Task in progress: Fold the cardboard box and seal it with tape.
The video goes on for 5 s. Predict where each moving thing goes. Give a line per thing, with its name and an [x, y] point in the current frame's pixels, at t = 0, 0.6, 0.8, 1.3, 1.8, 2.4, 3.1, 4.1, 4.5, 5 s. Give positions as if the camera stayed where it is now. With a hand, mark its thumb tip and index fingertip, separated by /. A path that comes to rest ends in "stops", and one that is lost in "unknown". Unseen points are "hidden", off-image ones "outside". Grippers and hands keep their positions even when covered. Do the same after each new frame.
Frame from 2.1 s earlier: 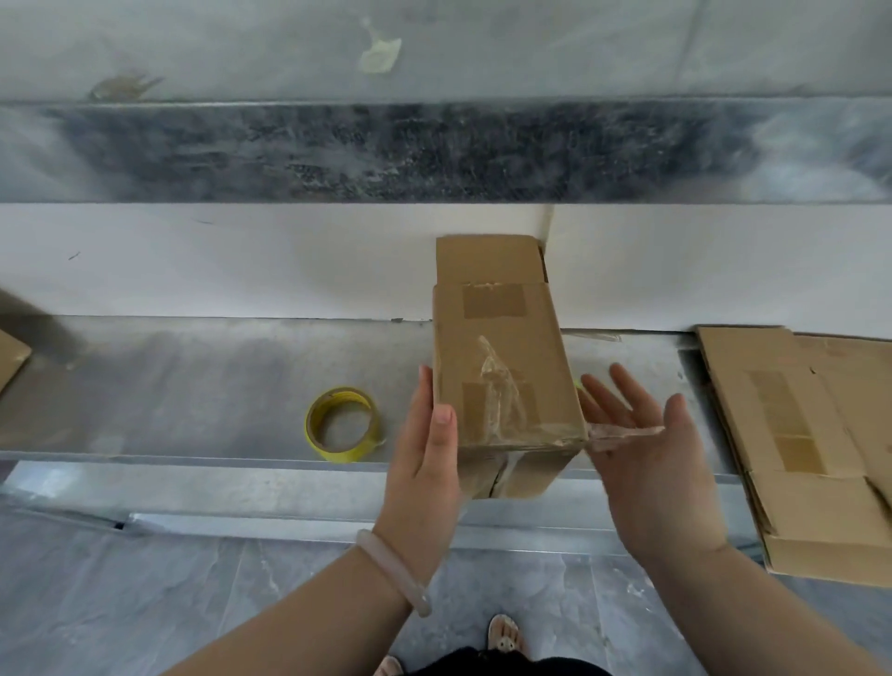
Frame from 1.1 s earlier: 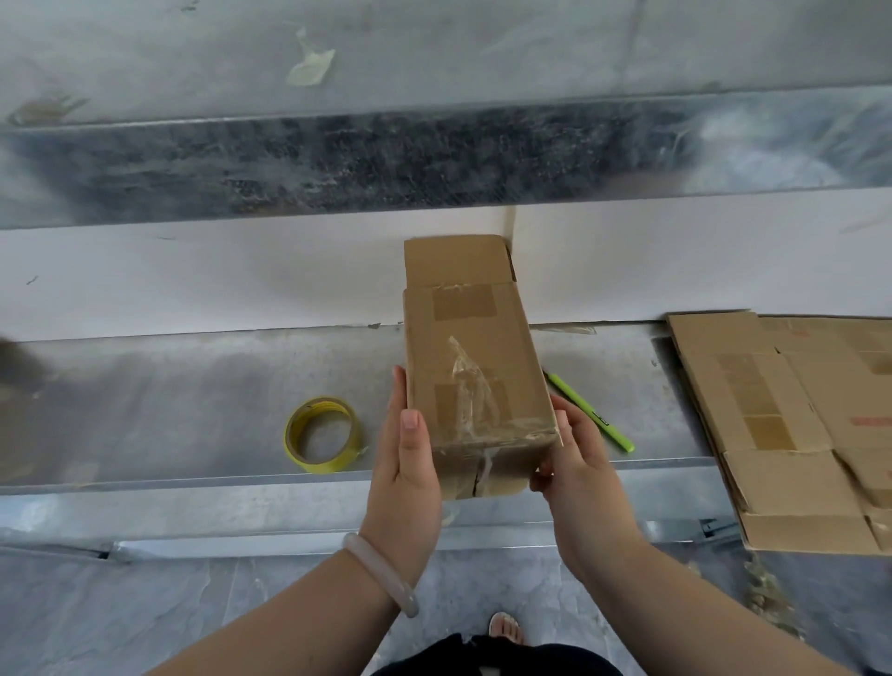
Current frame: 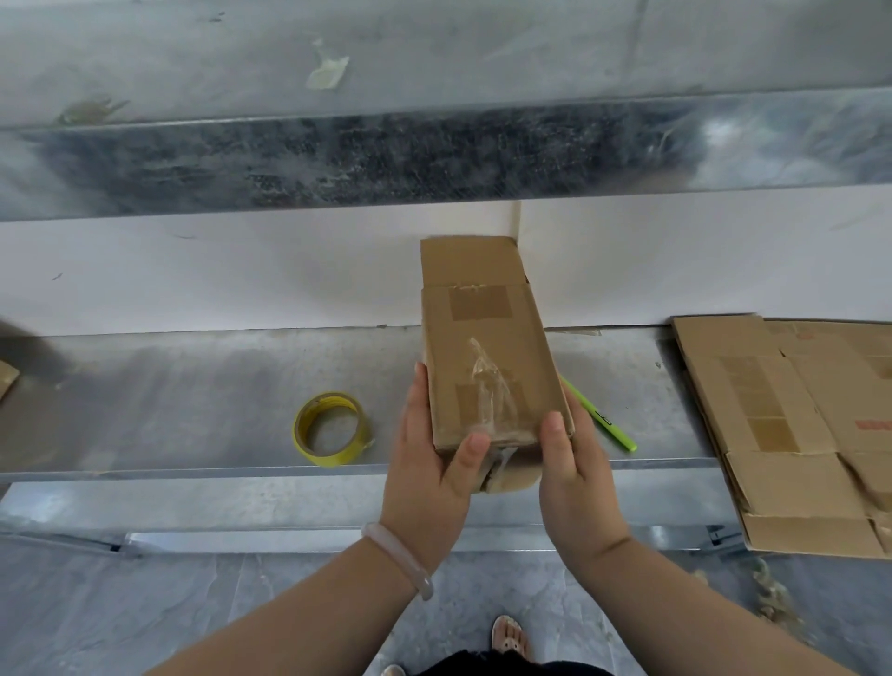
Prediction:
small brown cardboard box: [491, 369] [487, 369] [482, 374] [468, 375] [485, 401] [470, 387] [467, 373] stops
yellow tape roll: [332, 429] [332, 429] [332, 429] [332, 429] [332, 429] [332, 429] [332, 429] [275, 419] [274, 432] [289, 441]
left hand: [486, 414]/[425, 356] [451, 410]/[427, 354] [452, 393]/[429, 348] [384, 387]/[381, 359] [355, 417]/[388, 411] [451, 486]/[411, 381] [329, 462]/[333, 441] [264, 421]/[287, 417] [268, 453]/[272, 447] [303, 460]/[252, 456]
right hand: [543, 411]/[535, 372] [557, 399]/[541, 364] [567, 397]/[542, 368] [526, 470]/[552, 431] [542, 482]/[578, 388] [505, 466]/[513, 392] [460, 464]/[472, 379] [349, 399]/[343, 410] [327, 419]/[368, 388] [454, 407]/[465, 409]

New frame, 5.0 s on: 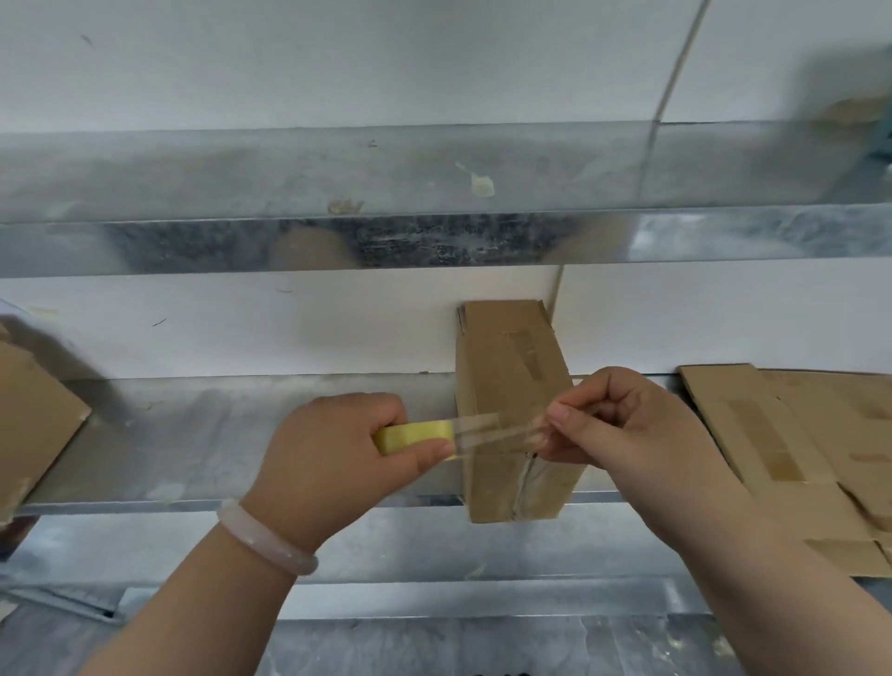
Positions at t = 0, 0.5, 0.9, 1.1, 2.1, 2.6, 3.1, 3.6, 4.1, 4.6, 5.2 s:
yellow tape roll: [414, 440] [424, 438] [439, 439] [435, 443] [445, 444] [445, 440] [442, 438] [425, 441] [415, 451] [432, 463] [422, 464]
left hand: [446, 444]/[389, 450] [467, 449]/[413, 455] [470, 439]/[421, 454] [467, 446]/[418, 457] [468, 442]/[429, 459] [467, 439]/[430, 455] [468, 434]/[427, 452] [461, 458]/[454, 429] [437, 456]/[441, 431] [451, 453]/[451, 458] [439, 458]/[435, 454]
right hand: [546, 411]/[554, 412] [610, 419]/[615, 424] [605, 425]/[607, 428] [602, 429]/[604, 430] [577, 442]/[563, 445] [620, 419]/[599, 397] [492, 447]/[480, 411] [491, 452]/[481, 409] [490, 456]/[482, 409] [629, 412]/[626, 398] [634, 466]/[618, 462]

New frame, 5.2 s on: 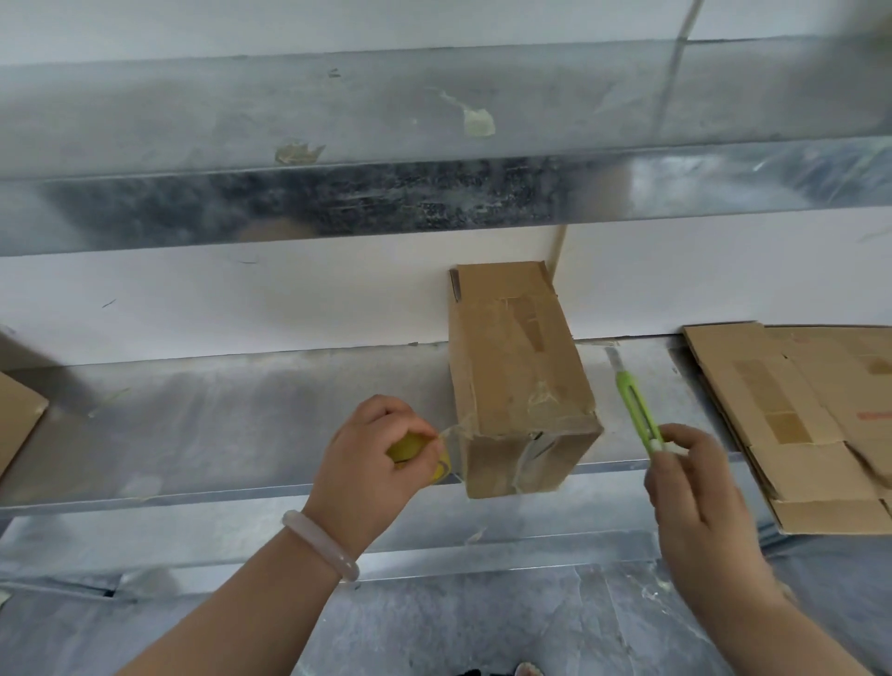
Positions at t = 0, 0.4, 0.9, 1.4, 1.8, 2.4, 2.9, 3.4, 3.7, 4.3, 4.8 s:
small brown cardboard box: [519, 381] [519, 381] [519, 381] [519, 381] [519, 381] [538, 367] [537, 369] [536, 374] [545, 382] [576, 428] [546, 412]
yellow tape roll: [418, 454] [418, 460] [379, 417] [362, 431] [363, 436] stops
green utility knife: [638, 410] [467, 463] [465, 484] [633, 408] [606, 402] [652, 421] stops
left hand: [436, 445]/[432, 441] [434, 442]/[436, 444] [399, 409]/[395, 411] [392, 457]/[393, 459] [391, 459]/[389, 427] [528, 391]/[527, 354] [540, 409]/[479, 353] [508, 414]/[471, 368] [552, 445]/[515, 366] [496, 405]/[472, 361] [480, 374]/[477, 349]
right hand: [654, 448]/[636, 445] [499, 520]/[493, 448] [489, 532]/[459, 459] [651, 440]/[639, 408] [628, 414]/[625, 381] [558, 396]/[565, 361] [564, 406]/[578, 360] [589, 413]/[578, 369] [603, 427]/[595, 370] [652, 376]/[658, 334] [610, 327]/[615, 299]

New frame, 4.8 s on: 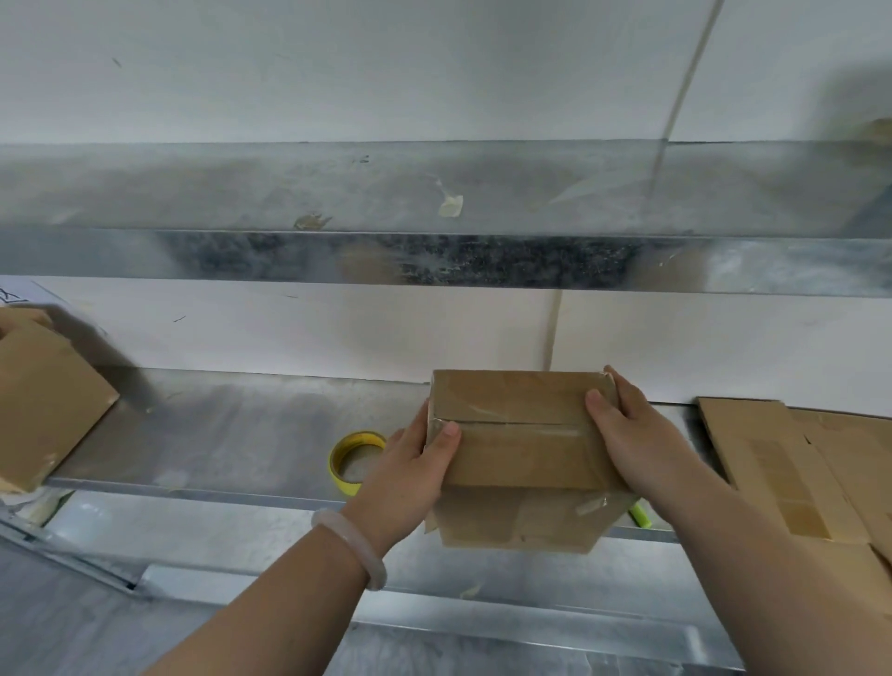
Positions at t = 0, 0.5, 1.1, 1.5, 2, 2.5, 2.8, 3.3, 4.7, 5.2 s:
small brown cardboard box: [521, 457] [492, 467] [498, 462] [500, 458] [500, 447] [498, 454] [497, 454] [499, 457] [493, 435] [503, 448]
left hand: [456, 411]/[461, 390] [423, 427]/[432, 412] [451, 399]/[445, 373] [427, 391]/[432, 379] [478, 464]/[448, 396] [459, 399]/[418, 362] [492, 422]/[450, 361] [463, 406]/[413, 372] [431, 473]/[421, 423] [382, 400]/[399, 407]
right hand: [592, 385]/[605, 360] [546, 397]/[567, 376] [539, 412]/[549, 389] [535, 451]/[561, 388] [532, 494]/[561, 407] [523, 415]/[586, 369] [511, 423]/[568, 374] [535, 409]/[579, 389] [576, 530]/[578, 470] [621, 419]/[610, 417]

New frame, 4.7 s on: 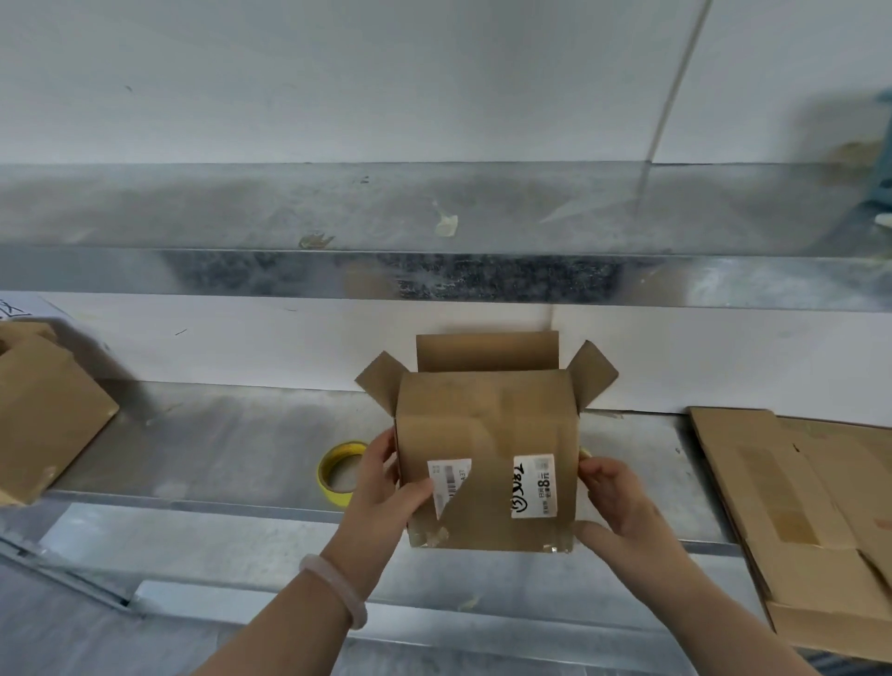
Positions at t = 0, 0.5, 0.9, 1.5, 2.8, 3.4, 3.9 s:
small brown cardboard box: [488, 443] [492, 454] [425, 434] [200, 451] [147, 419] [108, 417] [108, 417]
left hand: [428, 481]/[418, 432] [381, 410]/[397, 417] [293, 429]/[312, 418] outside outside [166, 476]/[198, 417] [624, 652]/[633, 565]
right hand: [570, 536]/[571, 478] [612, 427]/[601, 425] [538, 403]/[525, 396] [185, 409]/[171, 401] [38, 440]/[93, 382] [199, 502]/[268, 446] outside/[813, 627]

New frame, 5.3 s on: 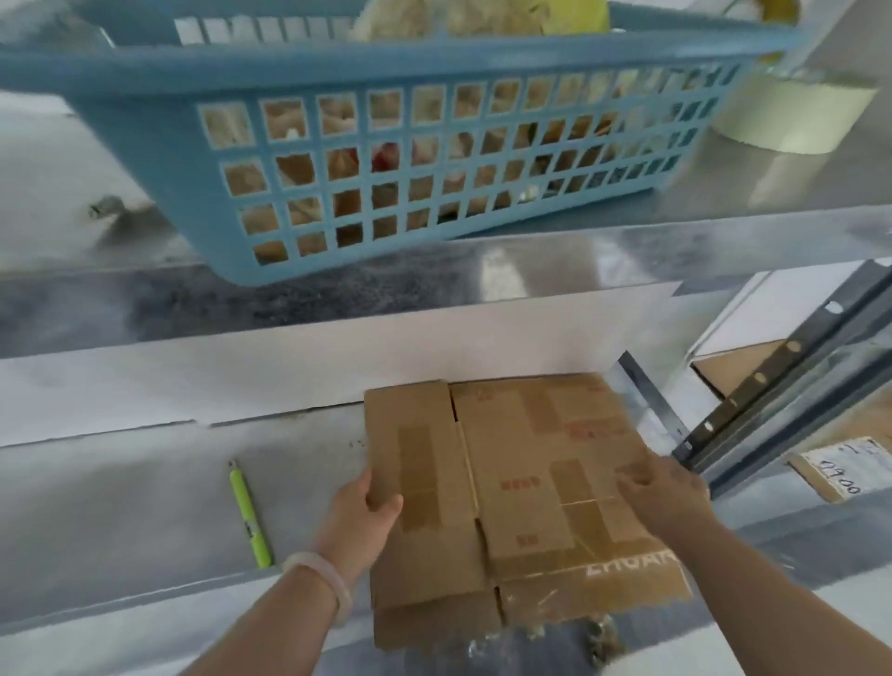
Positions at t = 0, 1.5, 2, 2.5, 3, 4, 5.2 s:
larger cardboard box with red print: [505, 495] [33, 525] outside outside outside outside [87, 544]
left hand: [401, 491]/[398, 469] outside outside outside outside outside outside
right hand: [621, 473]/[630, 472] [68, 606]/[150, 457] outside outside outside outside/[25, 373] [122, 502]/[162, 455]

